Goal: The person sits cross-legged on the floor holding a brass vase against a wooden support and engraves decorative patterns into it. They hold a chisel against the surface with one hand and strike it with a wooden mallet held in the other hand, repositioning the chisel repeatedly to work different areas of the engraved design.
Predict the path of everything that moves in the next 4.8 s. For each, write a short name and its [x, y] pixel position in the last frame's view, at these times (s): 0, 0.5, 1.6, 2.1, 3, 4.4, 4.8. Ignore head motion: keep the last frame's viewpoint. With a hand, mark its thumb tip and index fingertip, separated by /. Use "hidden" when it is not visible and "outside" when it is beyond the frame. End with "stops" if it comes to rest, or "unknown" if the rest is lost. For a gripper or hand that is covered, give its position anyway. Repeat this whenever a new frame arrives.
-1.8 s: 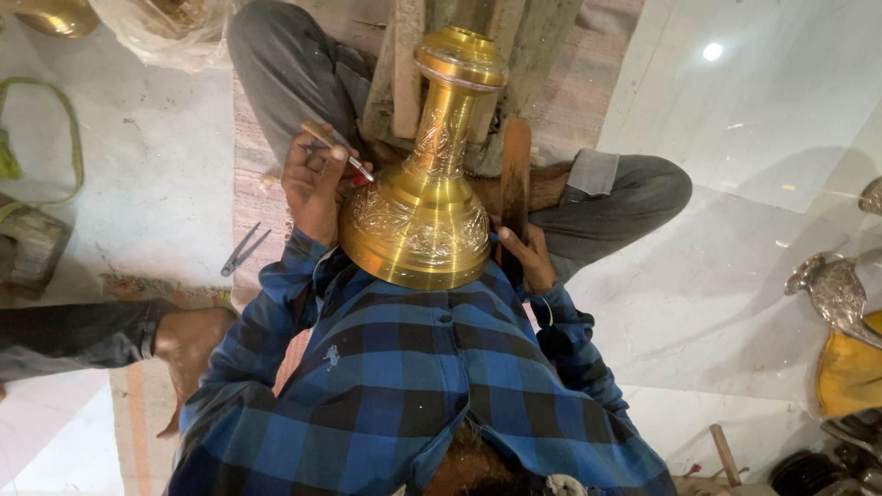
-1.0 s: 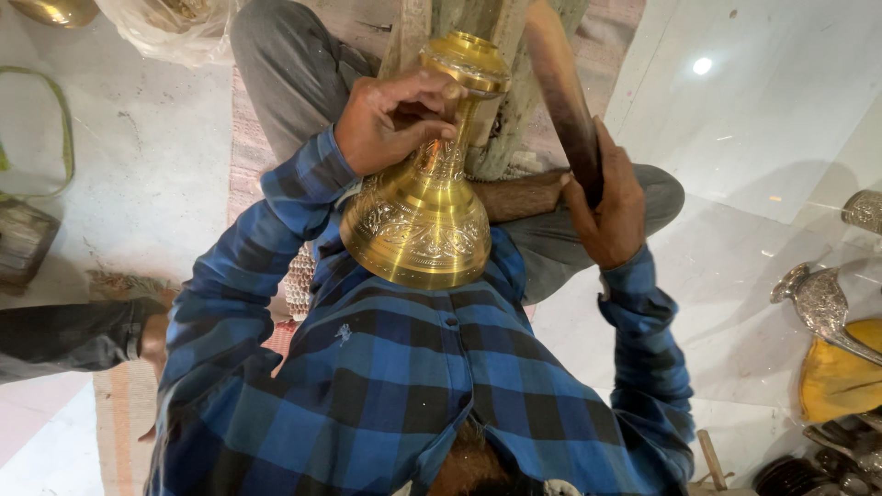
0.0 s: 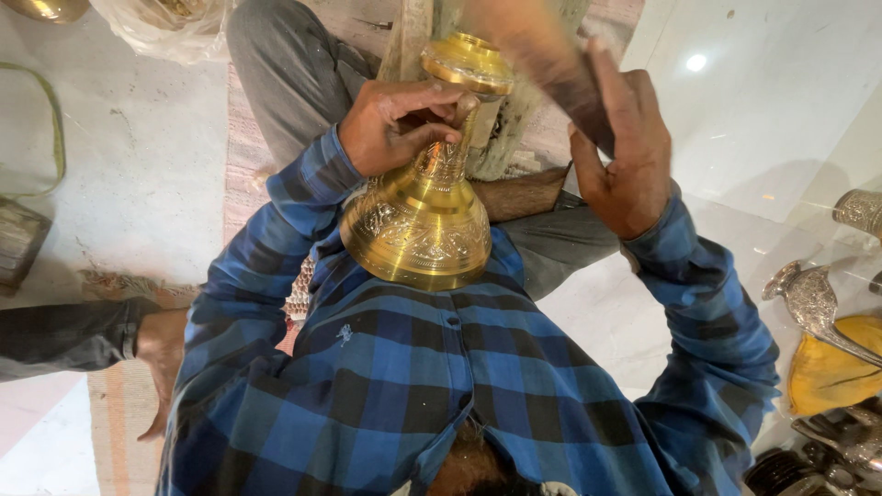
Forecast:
wooden mallet stick: [558, 72] [498, 54] [473, 90] [452, 43] [455, 87] [550, 79] [521, 85]
small engraving chisel: [460, 113] [441, 111] hidden [429, 117] hidden [432, 108] [467, 116]
left hand: [455, 130]/[471, 91] [447, 135]/[448, 86] [435, 137]/[438, 102] [431, 136]/[429, 101] [434, 139]/[426, 101] [439, 128]/[440, 92] [460, 144]/[472, 89]
right hand: [587, 114]/[593, 56] [597, 103]/[567, 50] [574, 85]/[533, 28] [569, 101]/[541, 35] [565, 105]/[519, 39] [553, 124]/[569, 102] [548, 141]/[567, 122]

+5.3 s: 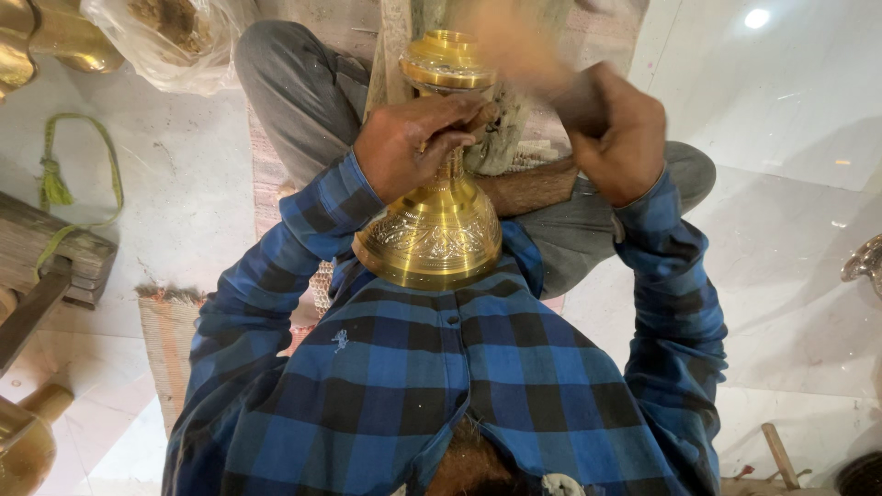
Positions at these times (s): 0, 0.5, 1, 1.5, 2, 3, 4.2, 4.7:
wooden mallet stick: [540, 72] [557, 78] [621, 77] [656, 77] [708, 88] [539, 85] [585, 32] [561, 28]
small engraving chisel: [478, 117] [482, 119] [484, 124] [486, 127] [483, 135] [460, 96] [470, 87] [473, 80]
left hand: [468, 143]/[476, 102] [472, 144]/[481, 105] [470, 143]/[500, 97] [475, 149]/[499, 98] [470, 151]/[500, 108] [458, 115]/[456, 64] [460, 107]/[473, 65] [470, 106]/[472, 63]
right hand: [563, 107]/[575, 97] [561, 125]/[572, 112] [564, 136]/[576, 125] [562, 145]/[580, 133] [573, 146]/[588, 142] [551, 148]/[579, 125] [572, 80]/[588, 54] [573, 74]/[587, 36]

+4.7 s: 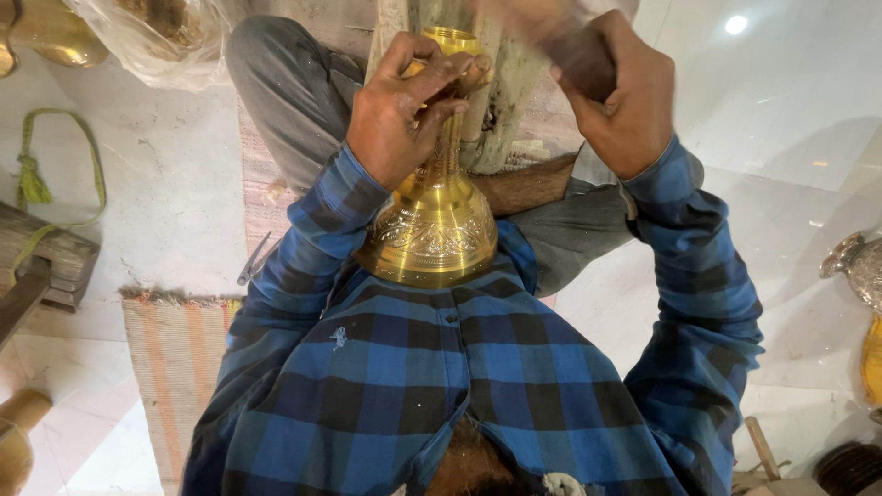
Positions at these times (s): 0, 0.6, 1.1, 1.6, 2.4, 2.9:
wooden mallet stick: [554, 28] [575, 24] [549, 24] [469, 41] [463, 40] [465, 68]
small engraving chisel: [467, 79] [450, 77] [445, 80] [433, 94] [428, 95] hidden
left hand: [464, 104]/[467, 61] [455, 101]/[449, 57] [449, 105]/[443, 63] [439, 115]/[430, 75] stops
right hand: [566, 73]/[581, 36] [571, 73]/[578, 45] [568, 71]/[575, 31] [581, 80]/[570, 50] [574, 76]/[566, 50] [572, 83]/[566, 62]

